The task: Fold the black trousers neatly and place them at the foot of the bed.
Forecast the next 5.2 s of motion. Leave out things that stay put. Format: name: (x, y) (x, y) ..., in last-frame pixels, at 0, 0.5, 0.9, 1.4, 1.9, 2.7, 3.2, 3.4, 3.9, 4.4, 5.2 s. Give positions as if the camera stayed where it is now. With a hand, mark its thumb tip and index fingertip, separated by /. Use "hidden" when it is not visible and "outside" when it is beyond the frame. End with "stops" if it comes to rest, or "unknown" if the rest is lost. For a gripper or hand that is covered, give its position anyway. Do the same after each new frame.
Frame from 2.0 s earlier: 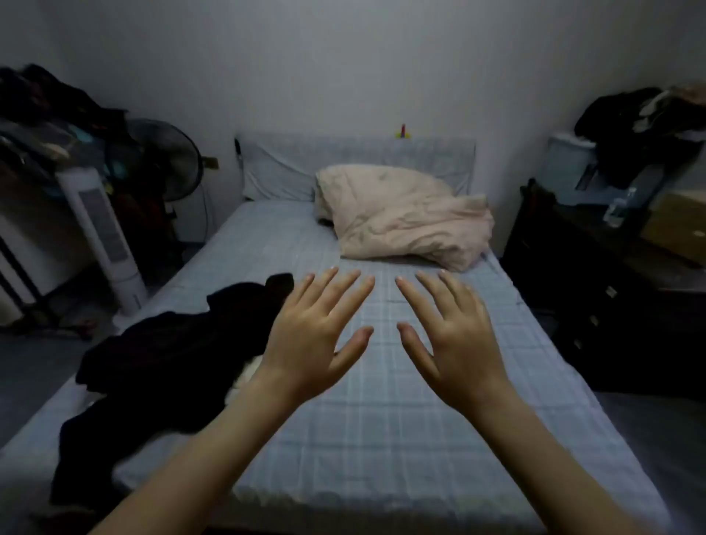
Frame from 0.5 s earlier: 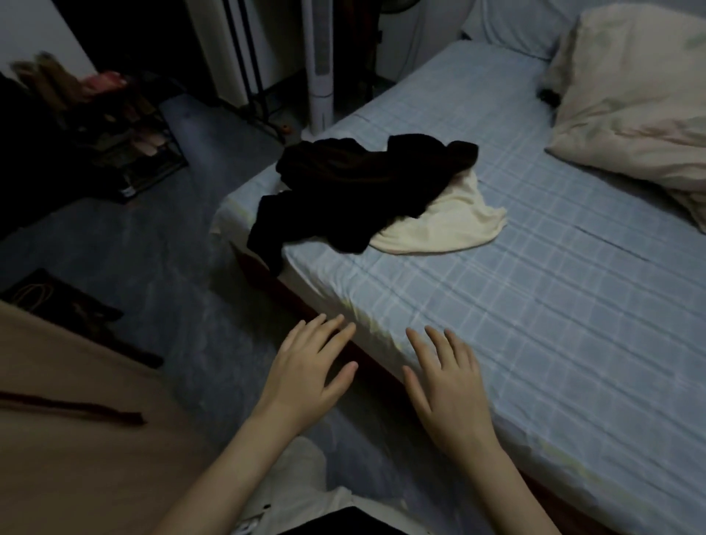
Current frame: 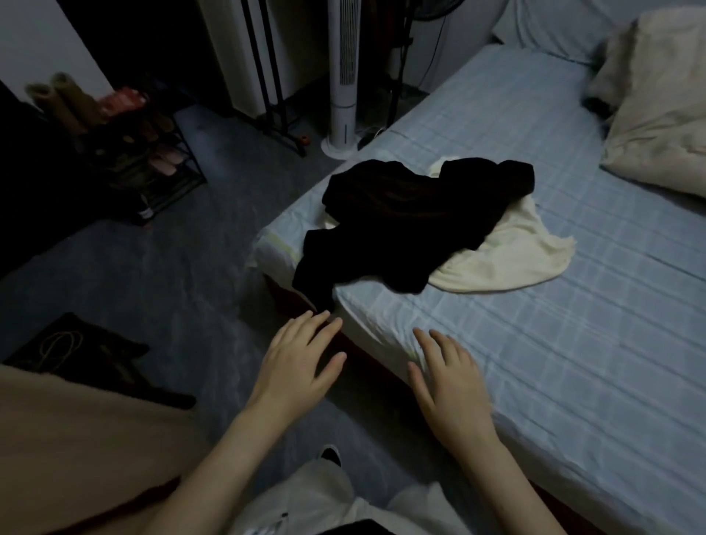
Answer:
black trousers: (381, 229) (381, 229) (381, 229) (381, 229) (376, 225) (381, 143) (397, 142) (418, 166) (531, 322) outside outside
left hand: (342, 350)/(338, 319) (328, 250)/(327, 237) (341, 166)/(341, 162) (373, 173)/(373, 161) (368, 185)/(372, 180) (383, 95)/(386, 88) (419, 74)/(426, 67) (450, 90)/(461, 89) (618, 245)/(627, 243) outside outside
right hand: (412, 362)/(420, 331) (394, 261)/(402, 242) (397, 182)/(404, 169) (399, 179)/(403, 166) (394, 193)/(392, 187) (428, 109)/(426, 102) (463, 110)/(466, 96) (489, 133)/(497, 123) (680, 330)/(696, 311) outside unknown

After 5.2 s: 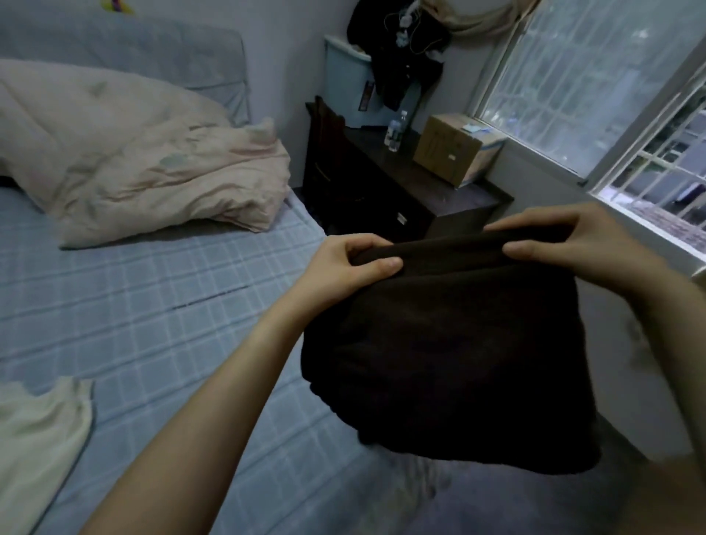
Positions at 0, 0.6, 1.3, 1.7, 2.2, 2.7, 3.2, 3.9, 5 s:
black trousers: (452, 347) (313, 363) (302, 370) (302, 380) (302, 380) (302, 380) (308, 374) (298, 379) (292, 353)
left hand: (400, 259)/(403, 254) (257, 357)/(255, 359) (227, 402)/(217, 385) (223, 405)/(216, 383) (225, 404)/(219, 385) (238, 463)/(204, 449) (243, 452)/(218, 442) (251, 437)/(220, 430) (224, 380)/(198, 369)
right hand: (507, 252)/(488, 231) (307, 337)/(296, 332) (249, 391)/(239, 375) (251, 396)/(241, 376) (250, 393)/(241, 374) (298, 430)/(308, 410) (327, 404)/(349, 379) (342, 383)/(357, 358) (311, 347)/(318, 323)

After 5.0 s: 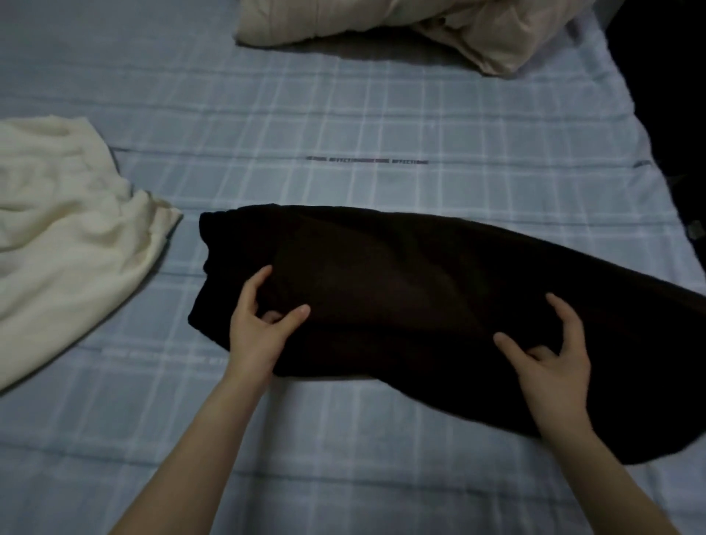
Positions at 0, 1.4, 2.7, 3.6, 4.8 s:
black trousers: (452, 314) (453, 314) (381, 349) (363, 345) (299, 340)
left hand: (309, 307)/(275, 266) (263, 366)/(224, 319) (89, 421)/(50, 378) (93, 447)/(24, 411) (476, 489)/(476, 424)
right hand: (498, 334)/(546, 292) (464, 418)/(519, 384) (167, 428)/(239, 396) (111, 453)/(181, 416) (611, 478)/(638, 443)

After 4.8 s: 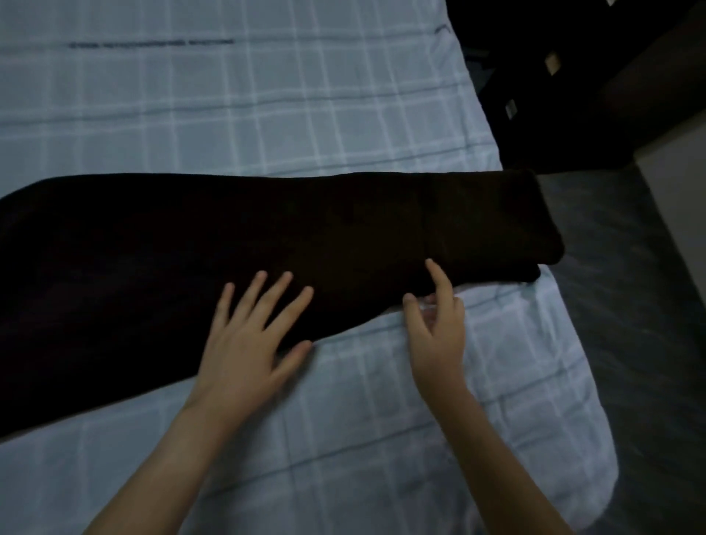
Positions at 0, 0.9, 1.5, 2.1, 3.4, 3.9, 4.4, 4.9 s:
black trousers: (143, 281) (143, 281) (184, 272) (281, 267) (335, 265) (328, 261) (318, 267) (318, 267)
left hand: (306, 338)/(303, 287) (375, 306)/(371, 268) (376, 297)/(372, 262) (429, 299)/(423, 259) (479, 279)/(483, 255) (489, 283)/(492, 256) (472, 293)/(476, 268) (437, 302)/(436, 277)
right hand: (409, 293)/(425, 261) (457, 271)/(487, 240) (498, 238)/(556, 188) (524, 291)/(549, 257) (555, 280)/(569, 267) (536, 266)/(538, 248) (528, 282)/(535, 266) (519, 288)/(521, 290)

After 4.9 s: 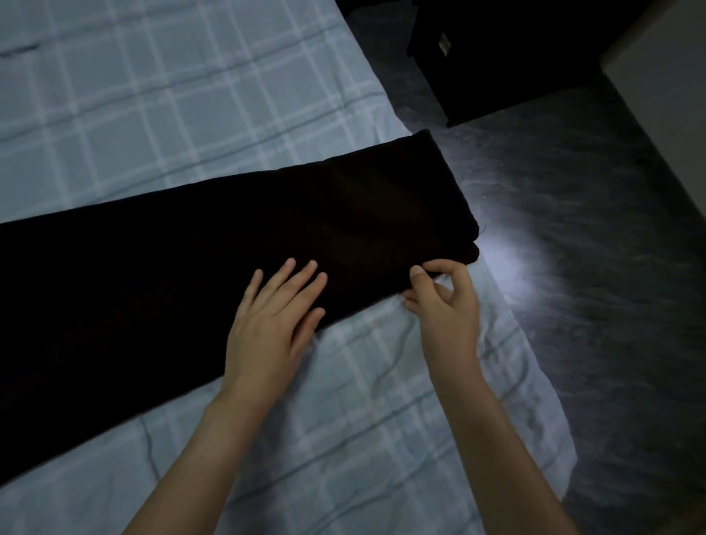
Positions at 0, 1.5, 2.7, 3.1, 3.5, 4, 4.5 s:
black trousers: (132, 309) (123, 310) outside outside outside outside outside
left hand: (319, 306)/(322, 273) (285, 269)/(276, 227) (38, 332)/(30, 280) (2, 361)/(15, 308) outside outside (42, 329)/(9, 280)
right hand: (416, 267)/(419, 269) (400, 262)/(444, 217) (247, 215)/(235, 166) (50, 336)/(12, 317) (49, 353)/(2, 347) (86, 299)/(70, 269) (140, 272)/(141, 217)

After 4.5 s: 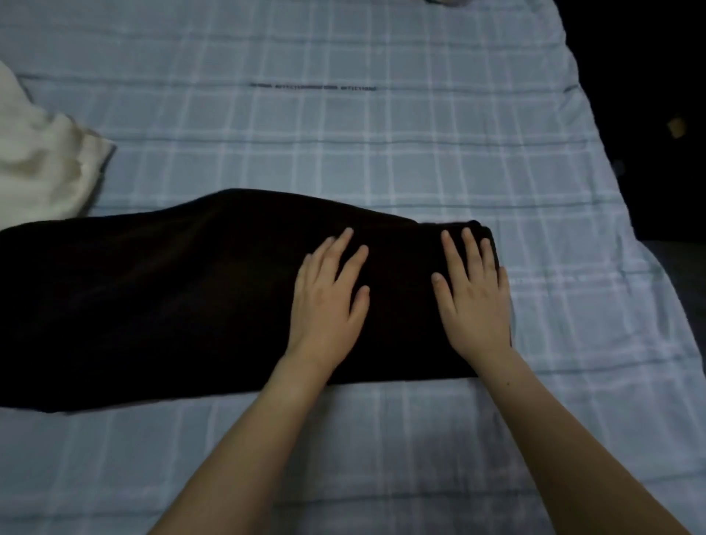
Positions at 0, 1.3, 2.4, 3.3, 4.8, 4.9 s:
black trousers: (243, 296) (243, 296) (243, 296) (163, 300) outside outside
left hand: (365, 287)/(362, 244) (232, 308)/(218, 253) (285, 302)/(285, 263) (58, 296)/(56, 253) outside outside
right hand: (441, 273)/(449, 235) (351, 291)/(350, 250) (404, 329)/(414, 273) (259, 296)/(237, 202) outside outside

